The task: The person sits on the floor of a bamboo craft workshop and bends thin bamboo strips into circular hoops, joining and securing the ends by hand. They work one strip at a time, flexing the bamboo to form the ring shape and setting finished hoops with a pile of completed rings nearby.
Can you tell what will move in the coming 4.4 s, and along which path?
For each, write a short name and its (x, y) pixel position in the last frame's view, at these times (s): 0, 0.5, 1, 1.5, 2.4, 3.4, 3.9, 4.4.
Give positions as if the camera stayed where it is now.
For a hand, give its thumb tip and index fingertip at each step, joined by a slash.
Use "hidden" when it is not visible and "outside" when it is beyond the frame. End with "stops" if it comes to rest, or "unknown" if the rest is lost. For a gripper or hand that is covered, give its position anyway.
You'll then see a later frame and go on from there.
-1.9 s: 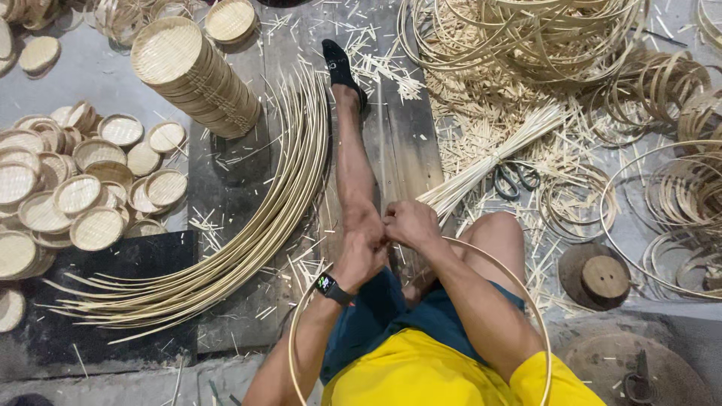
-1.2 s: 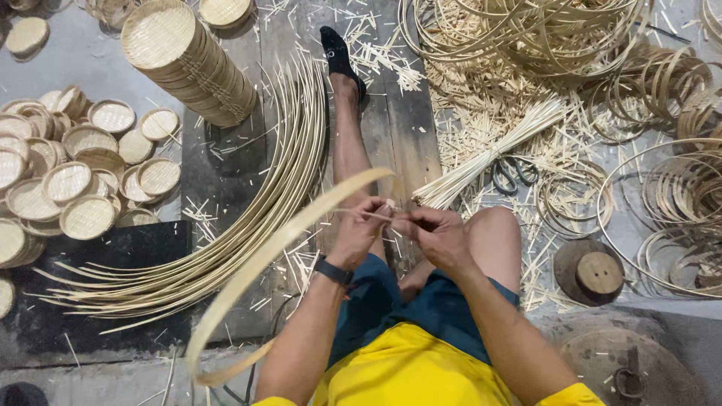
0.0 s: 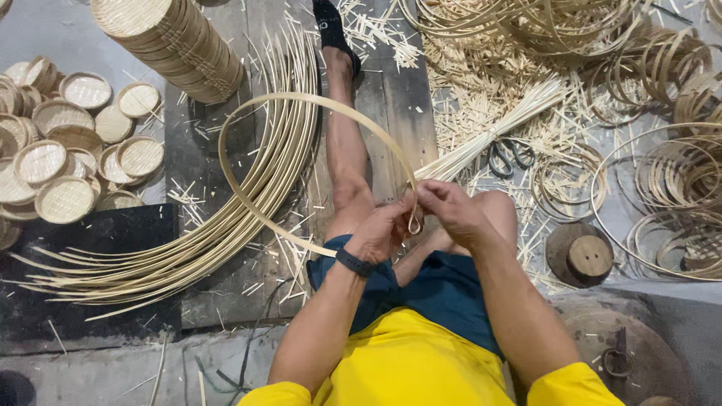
bamboo hoop: (318, 178) (321, 182) (398, 105) (481, 239) (479, 247) (419, 176) (424, 222) (451, 186)
thin bamboo binding strip: (415, 217) (422, 188) (423, 167) (412, 220) (402, 222) stops
left hand: (409, 194)/(416, 209) (417, 207)/(420, 223) (392, 182)/(392, 177) (386, 204)/(391, 209) (377, 154)/(394, 207) (307, 159)/(319, 176) (323, 176)/(329, 195) (318, 186)/(330, 187)
right hand: (416, 189)/(409, 194) (421, 161)/(425, 170) (453, 151)/(451, 156) (412, 182)/(417, 191) (398, 209)/(425, 185) (535, 153)/(501, 160) (511, 140)/(509, 162) (554, 184)/(544, 190)

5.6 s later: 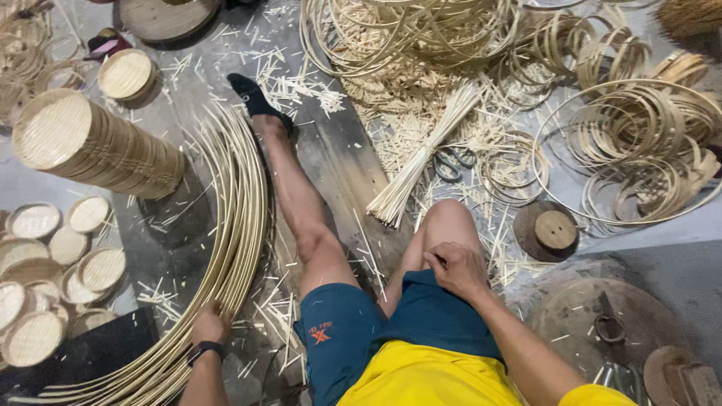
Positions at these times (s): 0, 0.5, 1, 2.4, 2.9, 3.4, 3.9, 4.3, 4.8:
flat bamboo hoop strip: hidden (197, 296) (260, 320) (404, 263) (366, 278) (357, 269) (379, 262) (394, 263) (400, 266)
left hand: (232, 297)/(221, 290) (205, 286)/(202, 282) (256, 334)/(257, 323) (161, 257)/(190, 269) (307, 242)/(314, 247) (369, 230)/(373, 242) (376, 243)/(381, 250) (387, 259)/(395, 269) (384, 273)/(397, 269)
right hand: (428, 256)/(431, 256) (427, 247)/(432, 247) (468, 155)/(430, 159) (552, 133)/(551, 118) (425, 223)/(406, 217) (408, 236)/(369, 237) (410, 242)/(404, 223) (410, 255)/(404, 243) (409, 266)/(401, 255)

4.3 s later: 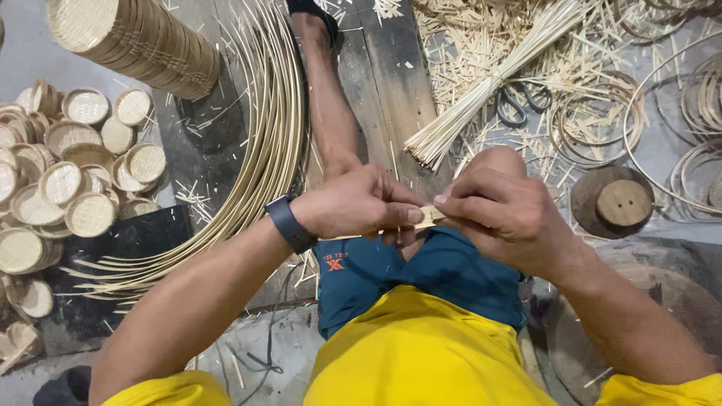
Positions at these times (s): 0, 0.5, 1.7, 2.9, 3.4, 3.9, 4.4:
flat bamboo hoop strip: (426, 220) (432, 224) (415, 223) (297, 133) (395, 185) (438, 201) (436, 203)
thin bamboo binding strip: (393, 160) (393, 160) (393, 160) (393, 188) (428, 210) (435, 233) (441, 234)
left hand: (418, 213)/(425, 225) (412, 228)/(429, 225) (387, 202)/(407, 208) (224, 183)/(246, 179) (347, 204)/(367, 201) (414, 218)/(420, 224) (408, 220)/(413, 230)
right hand: (448, 214)/(443, 199) (443, 227)/(436, 213) (410, 208)/(469, 188) (392, 227)/(389, 219) (474, 201)/(480, 196) (449, 244)/(450, 245) (444, 242)/(441, 244)

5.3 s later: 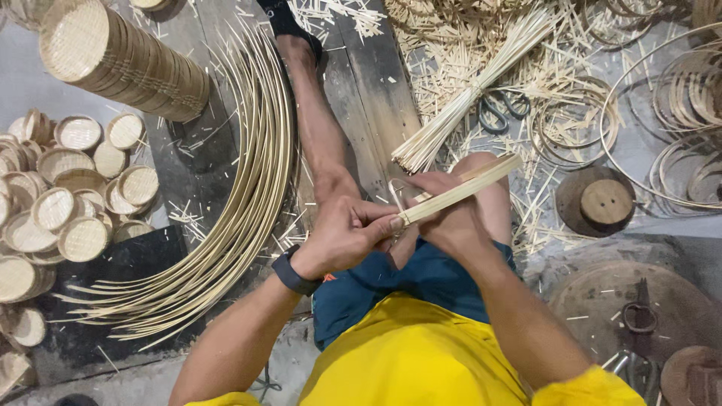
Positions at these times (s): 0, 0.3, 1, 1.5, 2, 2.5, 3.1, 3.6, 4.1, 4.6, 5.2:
flat bamboo hoop strip: (426, 203) (427, 202) (424, 202) (418, 192) (411, 188) (414, 173) (425, 164) (379, 96) (380, 138) (348, 130) (372, 119)
thin bamboo binding strip: (398, 197) (395, 176) (399, 196) (372, 168) (402, 221) (376, 195) (445, 185) (381, 154) (347, 177) (530, 261) (354, 190)
left hand: (398, 222)/(407, 224) (403, 220)/(406, 224) (402, 221)/(400, 234) (392, 206)/(400, 197) (376, 198)/(383, 209) (387, 218)/(398, 211) (371, 208)/(382, 206) (327, 178)/(342, 188) (375, 199)/(389, 186) (351, 165)/(355, 148) (348, 181)/(349, 159)
right hand: (409, 199)/(411, 182) (405, 200)/(409, 187) (413, 153)/(416, 164) (411, 229)/(407, 220) (458, 216)/(430, 235) (382, 190)/(370, 185) (440, 187)/(438, 168) (495, 131)/(479, 142) (375, 196)/(370, 175) (499, 289)/(526, 245) (378, 212)/(373, 212)

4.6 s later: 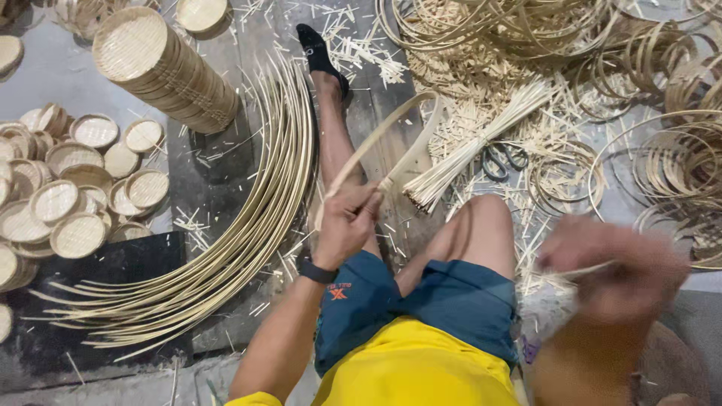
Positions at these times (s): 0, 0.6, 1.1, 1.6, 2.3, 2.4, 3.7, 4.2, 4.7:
flat bamboo hoop strip: (381, 164) (404, 157) (374, 161) (389, 133) (405, 319) (405, 320) (272, 228) (303, 242) (301, 240)
thin bamboo binding strip: (575, 272) (386, 216) (336, 205) (311, 218) (366, 213) (364, 212) (395, 201) (423, 212) (419, 213)
left hand: (380, 195)/(385, 180) (375, 209)/(378, 190) (330, 215)/(319, 193) (307, 224)/(298, 209) (350, 215)/(354, 205) (352, 218)/(354, 209) (385, 194)/(391, 192) (397, 184)/(409, 187) (397, 187)/(406, 196)
right hand: (545, 296)/(572, 259) (407, 238)/(402, 237) (336, 208)/(315, 203) (310, 212)/(306, 210) (357, 192)/(362, 188) (355, 193)/(359, 188) (406, 204)/(398, 194) (415, 201)/(420, 199) (406, 209)/(412, 203)

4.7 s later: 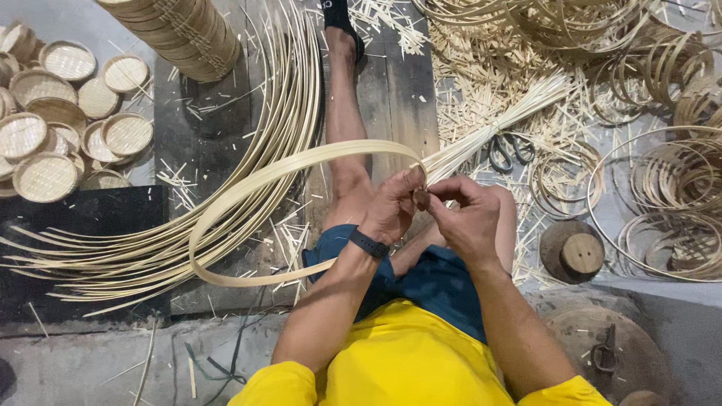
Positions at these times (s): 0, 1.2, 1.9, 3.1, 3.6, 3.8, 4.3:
flat bamboo hoop strip: (307, 214) (325, 188) (350, 129) (483, 238) (479, 240) (480, 239) (477, 252)
left hand: (413, 171)/(420, 180) (431, 203)/(443, 211) (410, 174)/(434, 197) (387, 179)/(396, 182) (390, 185)/(396, 204) (375, 169)/(401, 205) (365, 151)/(387, 204)
right hand: (422, 195)/(429, 189) (447, 209)/(440, 205) (439, 187)/(440, 182) (415, 193)/(419, 161) (412, 199)/(422, 171) (407, 203)/(432, 174) (392, 199)/(417, 185)

